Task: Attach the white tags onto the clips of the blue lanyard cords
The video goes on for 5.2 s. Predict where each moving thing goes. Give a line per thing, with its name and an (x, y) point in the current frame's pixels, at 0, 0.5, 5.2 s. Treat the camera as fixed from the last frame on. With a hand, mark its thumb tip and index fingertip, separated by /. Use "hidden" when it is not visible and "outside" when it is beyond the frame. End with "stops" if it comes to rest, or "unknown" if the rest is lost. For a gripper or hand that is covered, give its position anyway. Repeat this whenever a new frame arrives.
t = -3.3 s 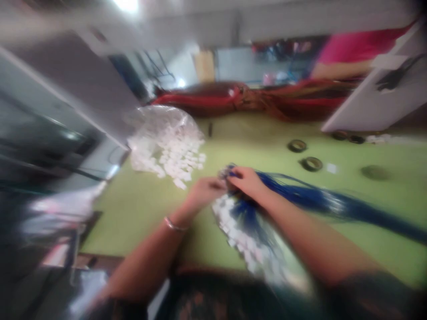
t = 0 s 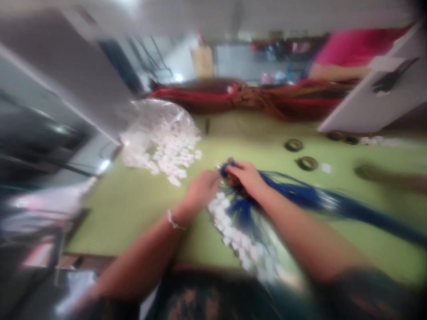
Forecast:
left hand: (219, 179)/(223, 180) (221, 181)/(225, 178) (218, 172)/(211, 171)

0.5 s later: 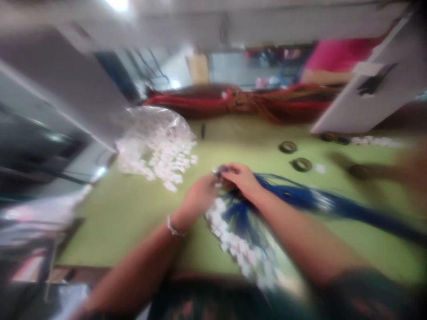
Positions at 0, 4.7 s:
left hand: (218, 187)/(222, 184) (215, 178)/(208, 177)

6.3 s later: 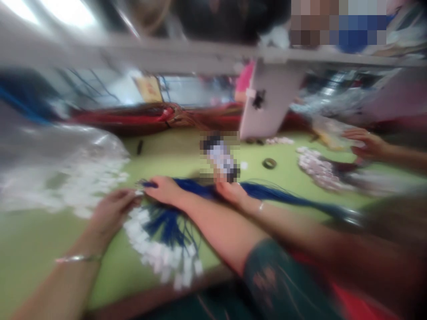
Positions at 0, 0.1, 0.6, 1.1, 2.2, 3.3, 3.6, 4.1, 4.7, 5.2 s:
small white plastic tag: (138, 193) (139, 191) (138, 192) (139, 192) (146, 195) (154, 216) hidden hidden hidden hidden
small white plastic tag: hidden hidden hidden hidden hidden hidden hidden (106, 199) (142, 198) (138, 197)
left hand: (138, 193)/(136, 194) (138, 193)/(136, 192) (137, 191)/(136, 192) (138, 192)/(137, 193) (144, 196)/(143, 193) (151, 217)/(154, 217) (108, 199)/(110, 198) (105, 203)/(113, 203) (142, 198)/(144, 199) (139, 192)/(138, 200)
right hand: (143, 190)/(147, 191) (143, 190)/(147, 191) (148, 186)/(151, 189) (145, 194)/(148, 196) (151, 194)/(152, 194) (149, 186)/(152, 189) (146, 190)/(148, 190) (149, 195)/(149, 196) (147, 198)/(147, 198) (144, 196)/(148, 196)

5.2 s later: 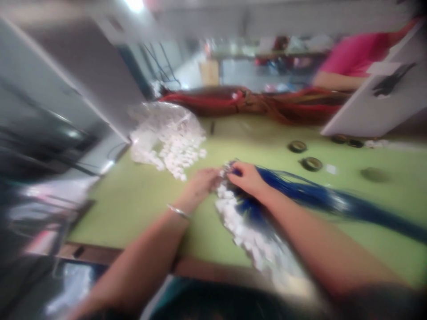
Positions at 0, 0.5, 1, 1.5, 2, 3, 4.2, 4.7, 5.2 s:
small white plastic tag: (222, 173) (223, 172) (223, 173) (223, 175) (227, 183) (223, 170) (225, 173) (246, 211) hidden
left hand: (224, 169)/(220, 176) (224, 170)/(222, 174) (224, 170)/(221, 177) (226, 171)/(225, 177) (231, 182)/(227, 187) (224, 172)/(224, 169) (227, 178)/(226, 177) (248, 200)/(250, 206) (185, 168)/(190, 166)
right hand: (230, 174)/(231, 175) (231, 174)/(231, 175) (230, 174)/(232, 176) (231, 175)/(234, 178) (230, 173)/(231, 176) (230, 173)/(230, 175) (228, 171)/(228, 175) (232, 163)/(233, 170) (231, 171)/(229, 172)

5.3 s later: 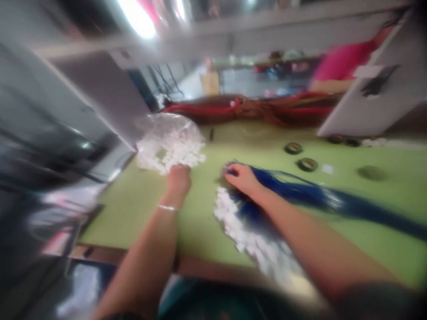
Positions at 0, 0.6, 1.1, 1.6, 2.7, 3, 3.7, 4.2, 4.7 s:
small white plastic tag: (186, 167) (218, 177) (220, 177) (223, 177) hidden hidden hidden hidden hidden
small white plastic tag: hidden (187, 177) (187, 177) (187, 177) (187, 177) (198, 175) (219, 175) (220, 175) (222, 176)
left hand: (187, 173)/(192, 172) (219, 173)/(219, 175) (221, 174)/(220, 177) (224, 177)/(223, 178) (184, 175)/(190, 175) (195, 174)/(198, 176) (223, 176)/(224, 175) (222, 176)/(221, 175) (224, 180)/(221, 177)

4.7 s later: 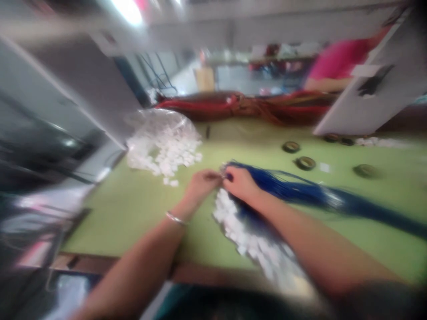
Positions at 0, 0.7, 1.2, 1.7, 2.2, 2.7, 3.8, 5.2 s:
small white plastic tag: (222, 177) (224, 193) hidden hidden hidden hidden hidden hidden
small white plastic tag: (174, 183) (174, 183) (180, 178) (214, 176) (218, 178) (219, 177) (218, 178) hidden
left hand: (221, 180)/(219, 177) (226, 193)/(227, 193) (181, 182)/(185, 183) (218, 175)/(217, 177) (221, 176)/(222, 176) (222, 176)/(220, 179) (220, 174)/(218, 179) (174, 181)/(175, 182)

